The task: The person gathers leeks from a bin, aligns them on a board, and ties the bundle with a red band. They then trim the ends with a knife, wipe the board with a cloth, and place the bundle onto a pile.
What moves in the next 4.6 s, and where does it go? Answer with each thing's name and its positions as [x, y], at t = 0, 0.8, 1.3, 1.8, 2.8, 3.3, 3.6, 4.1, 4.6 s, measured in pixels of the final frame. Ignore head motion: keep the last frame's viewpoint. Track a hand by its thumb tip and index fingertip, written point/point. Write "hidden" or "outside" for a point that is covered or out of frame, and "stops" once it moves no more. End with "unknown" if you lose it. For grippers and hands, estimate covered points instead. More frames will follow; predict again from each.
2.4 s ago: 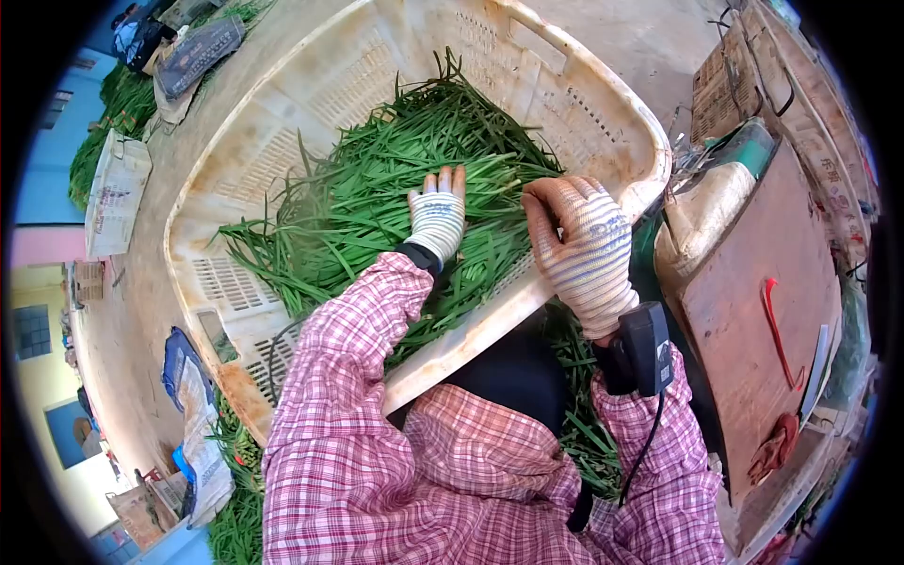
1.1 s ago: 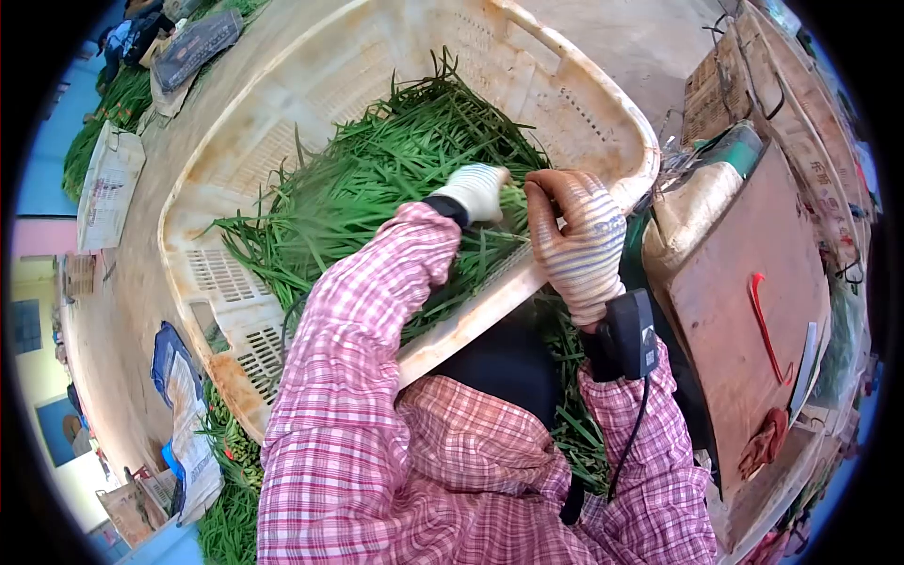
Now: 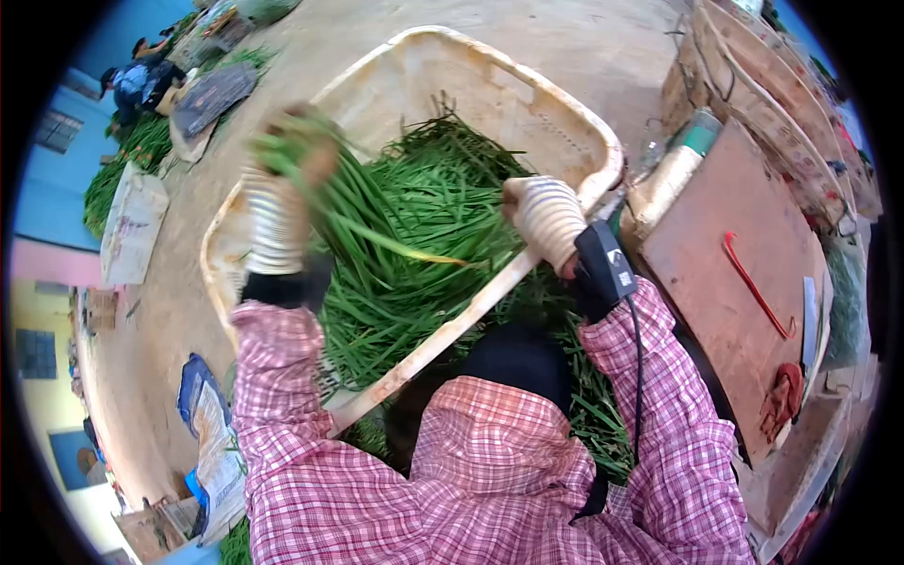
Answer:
bunch of green leeks: [339, 205] [684, 450] [596, 453] [604, 492] [641, 482] [643, 488] [648, 483] stops
white plastic bin: [410, 219] [448, 237] stops
right hand: [506, 208]/[511, 201] [798, 409]/[787, 244] [696, 438]/[701, 383] [681, 469]/[686, 455] [719, 475]/[712, 458] [697, 480]/[695, 465] [693, 473]/[686, 459] [688, 466]/[685, 439] [696, 452]/[692, 436]

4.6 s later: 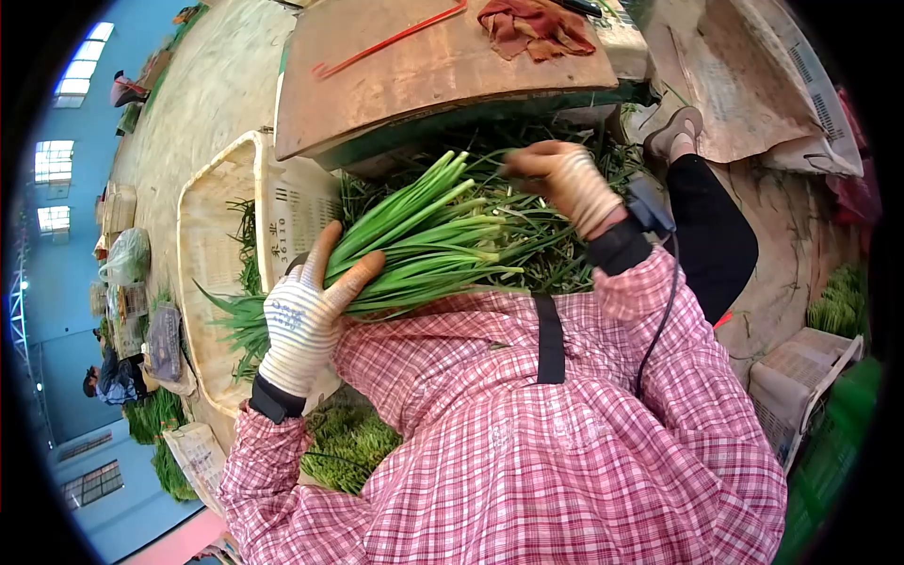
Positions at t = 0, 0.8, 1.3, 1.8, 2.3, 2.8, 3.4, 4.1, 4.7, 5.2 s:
bunch of green leeks: [381, 261] [369, 285] [382, 293] [388, 288] [394, 284] [396, 287] [421, 291] [420, 289] [415, 290] [426, 294]
left hand: [340, 286]/[380, 251] [374, 340]/[382, 301] [388, 337]/[379, 281] [399, 346]/[381, 282] [402, 342]/[376, 273] [403, 345]/[380, 280] [420, 358]/[401, 280] [419, 346]/[388, 273] [413, 359]/[393, 286] [423, 361]/[406, 286]
right hand: [510, 168]/[505, 163] [480, 170]/[473, 155] [474, 218]/[463, 189] [495, 175]/[484, 152] [524, 173]/[523, 169] [520, 166]/[521, 176] [505, 139]/[485, 114] [520, 261]/[511, 245] [536, 188]/[532, 170] [523, 175]/[520, 164]

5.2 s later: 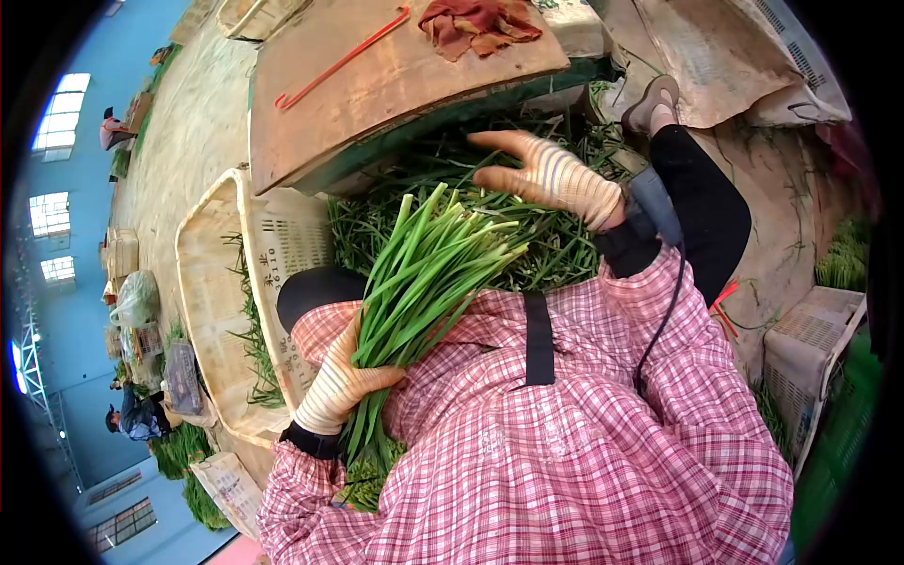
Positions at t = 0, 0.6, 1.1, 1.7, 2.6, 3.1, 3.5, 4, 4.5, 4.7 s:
bunch of green leeks: [403, 308] [391, 314] [396, 310] [373, 302] [390, 305] [361, 314] [417, 275] [482, 234] [496, 228] [500, 229]
left hand: [405, 374]/[384, 302] [394, 371]/[390, 314] [399, 363]/[394, 313] [374, 357]/[380, 322] [395, 363]/[392, 315] [367, 365]/[362, 311] [434, 345]/[439, 295] [485, 318]/[503, 284] [503, 83]/[504, 66] [503, 105]/[508, 93]
right hand: [479, 177]/[479, 165] [512, 137]/[502, 139] [464, 213]/[465, 212] [441, 198]/[423, 159] [467, 192]/[459, 188] [554, 142]/[570, 136] [491, 138]/[431, 119] [543, 82]/[499, 64] [537, 54]/[525, 46] [536, 55]/[523, 45]

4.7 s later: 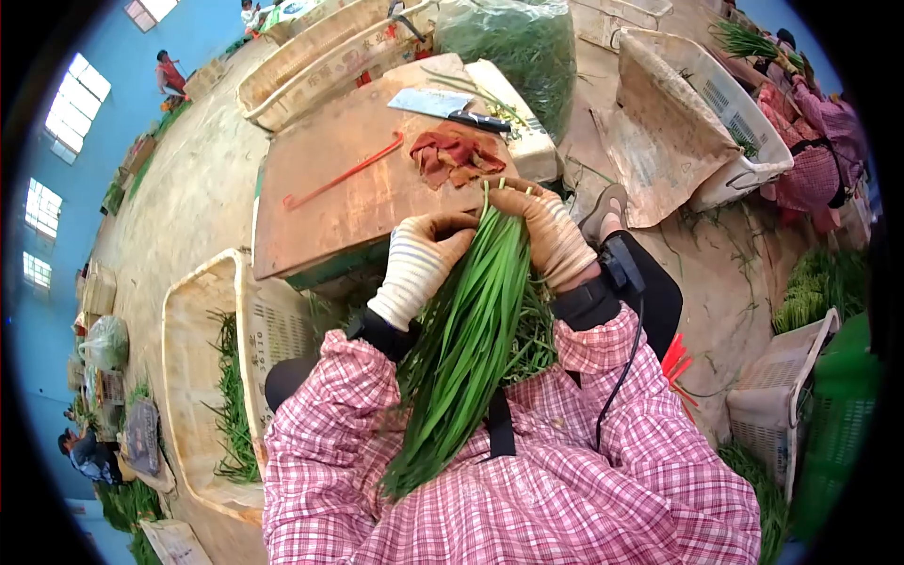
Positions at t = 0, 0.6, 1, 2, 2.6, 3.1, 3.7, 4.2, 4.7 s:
bunch of green leeks: [466, 328] [536, 251] [499, 307] [316, 115] [272, 172] [290, 101] [313, 156] [317, 172] [323, 168]
red band: [346, 174] [346, 174] [346, 174] [346, 174] [346, 174] [346, 174] [363, 163] [350, 172] [337, 181]
left hand: [471, 232]/[475, 222] [400, 216]/[576, 292] [453, 348]/[547, 313] [377, 185]/[353, 148] [316, 173]/[324, 164] [277, 138]/[290, 130] [318, 199]/[310, 197] [300, 190]/[307, 190] [295, 211]/[292, 208]
right hand: [497, 194]/[489, 185] [510, 259]/[492, 196] [495, 435]/[469, 423] [317, 173]/[316, 139] [330, 221]/[339, 207] [293, 154]/[302, 157] [323, 192]/[332, 195] [321, 183]/[352, 195] [399, 153]/[398, 152]

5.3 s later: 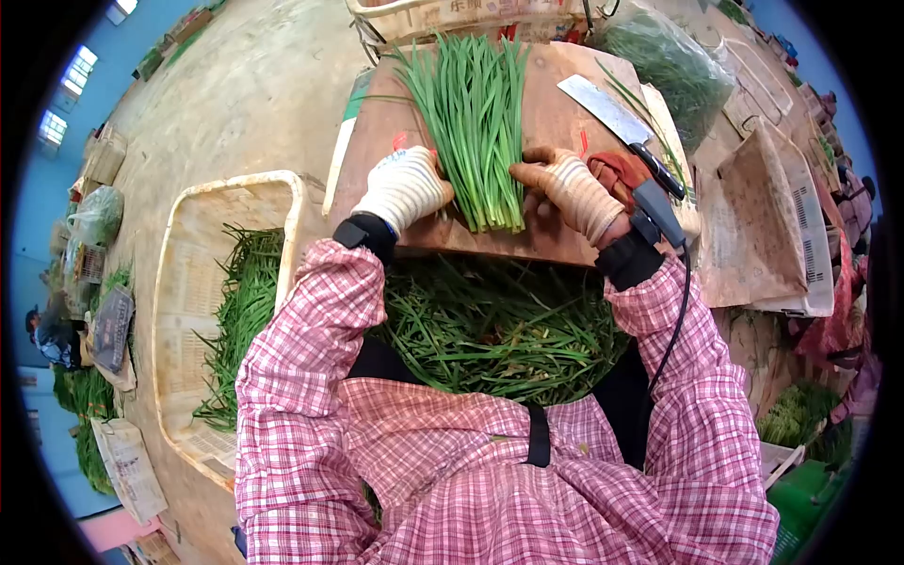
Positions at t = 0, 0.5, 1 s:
bunch of green leeks: [476, 134] [485, 111] [491, 122]
left hand: [440, 188]/[429, 181] [511, 157]/[451, 112] [500, 149]/[499, 107]

